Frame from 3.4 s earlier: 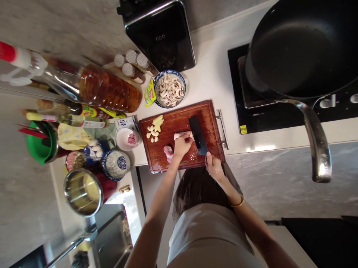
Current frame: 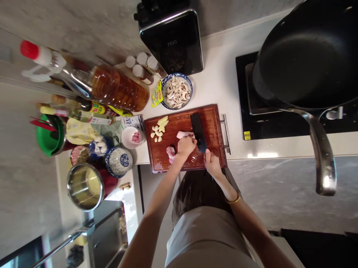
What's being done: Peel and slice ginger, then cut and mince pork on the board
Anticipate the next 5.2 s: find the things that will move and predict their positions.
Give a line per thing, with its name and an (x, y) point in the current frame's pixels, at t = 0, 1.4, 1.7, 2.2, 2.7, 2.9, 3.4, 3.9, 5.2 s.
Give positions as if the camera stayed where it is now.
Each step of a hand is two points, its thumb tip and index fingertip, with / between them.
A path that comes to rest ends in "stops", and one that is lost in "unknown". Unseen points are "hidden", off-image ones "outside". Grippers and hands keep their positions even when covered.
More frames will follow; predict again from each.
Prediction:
black cleaver: (199, 135) (201, 139) (200, 141) (199, 139) (197, 137) (197, 135) (198, 133) (199, 136) (207, 136)
pale fatty pork strip: (186, 135) (187, 135) (187, 135) (186, 136) (183, 133) (184, 133) (186, 138) (186, 135) (194, 136)
left hand: (193, 139)/(191, 141) (194, 137)/(195, 138) (193, 137)/(194, 140) (189, 138)/(189, 141) (191, 136)/(191, 134) (190, 137)/(191, 136) (189, 142)/(191, 143) (189, 135)/(189, 135) (195, 135)/(195, 137)
right hand: (208, 151)/(205, 160) (206, 155)/(203, 159) (207, 155)/(204, 158) (209, 156)/(206, 161) (205, 155)/(202, 162) (206, 153)/(203, 162) (207, 146)/(203, 155) (205, 155)/(200, 162) (214, 156)/(211, 164)

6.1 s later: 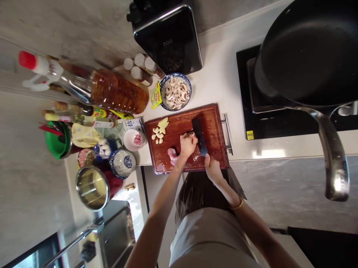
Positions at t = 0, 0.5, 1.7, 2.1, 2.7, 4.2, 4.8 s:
black cleaver: (200, 138) (199, 140) (194, 141) (193, 137) (191, 137) (197, 144) (196, 159)
pale fatty pork strip: (189, 136) (188, 139) (186, 141) (186, 140) (185, 138) (183, 152) (185, 150)
left hand: (193, 136)/(195, 139) (187, 137)/(190, 143) (189, 144)/(191, 144) (187, 141)/(189, 142) (188, 141)/(190, 141) (181, 157)/(184, 160) (186, 160)/(189, 161)
right hand: (207, 158)/(205, 161) (206, 154)/(204, 159) (203, 159)/(202, 158) (200, 155)/(200, 158) (199, 156)/(202, 159) (206, 163)/(210, 161) (210, 176)/(217, 174)

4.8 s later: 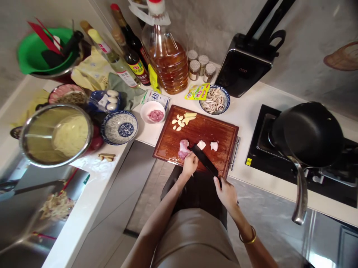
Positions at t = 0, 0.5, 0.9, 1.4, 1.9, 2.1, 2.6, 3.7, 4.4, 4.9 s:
black cleaver: (205, 160) (203, 158) (200, 151) (195, 146) (198, 147) (201, 153) (214, 166) (214, 157) (198, 158) (201, 153)
pale fatty pork strip: (199, 147) (199, 148) (200, 145) (200, 141) (202, 144) (202, 147) (197, 152) (194, 150) (192, 155) (192, 153)
left hand: (195, 157)/(197, 159) (195, 156)/(196, 158) (196, 157)/(196, 158) (197, 158)/(195, 159) (194, 156)/(192, 159) (190, 156)/(188, 160) (188, 157)/(186, 160) (191, 159)/(189, 163) (190, 164)/(189, 167) (187, 159)/(186, 161)
right hand: (216, 179)/(218, 180) (210, 173)/(214, 175) (206, 165)/(213, 167) (201, 158)/(210, 160) (204, 160)/(213, 162) (208, 167)/(216, 169) (219, 178)/(227, 180) (225, 175)/(224, 180) (200, 174)/(209, 176) (205, 166)/(213, 169)

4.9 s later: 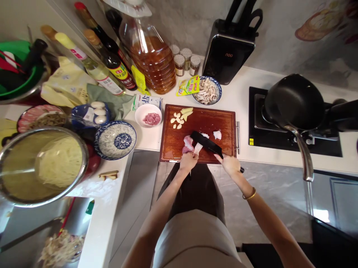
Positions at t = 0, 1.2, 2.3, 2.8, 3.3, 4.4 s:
black cleaver: (208, 144) (223, 153) (211, 147) (203, 146) (200, 142) (211, 145)
pale fatty pork strip: (199, 147) hidden (203, 135) (203, 136) (204, 134) (206, 139)
right hand: (216, 156)/(222, 157) (231, 166)/(236, 168) (222, 159)/(225, 161) (213, 159)/(219, 160) (210, 155)/(217, 155) (222, 157)/(222, 161)

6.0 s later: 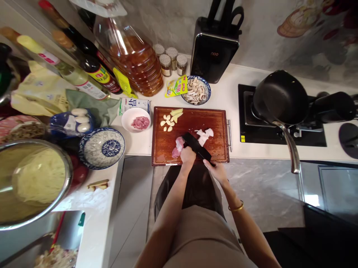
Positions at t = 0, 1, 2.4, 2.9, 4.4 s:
black cleaver: hidden (204, 142) (210, 148) (216, 141) (207, 136)
left hand: (193, 151)/(191, 150) (194, 148)/(193, 149) (191, 152)/(190, 155) (191, 151)/(186, 155) (195, 132)/(197, 129)

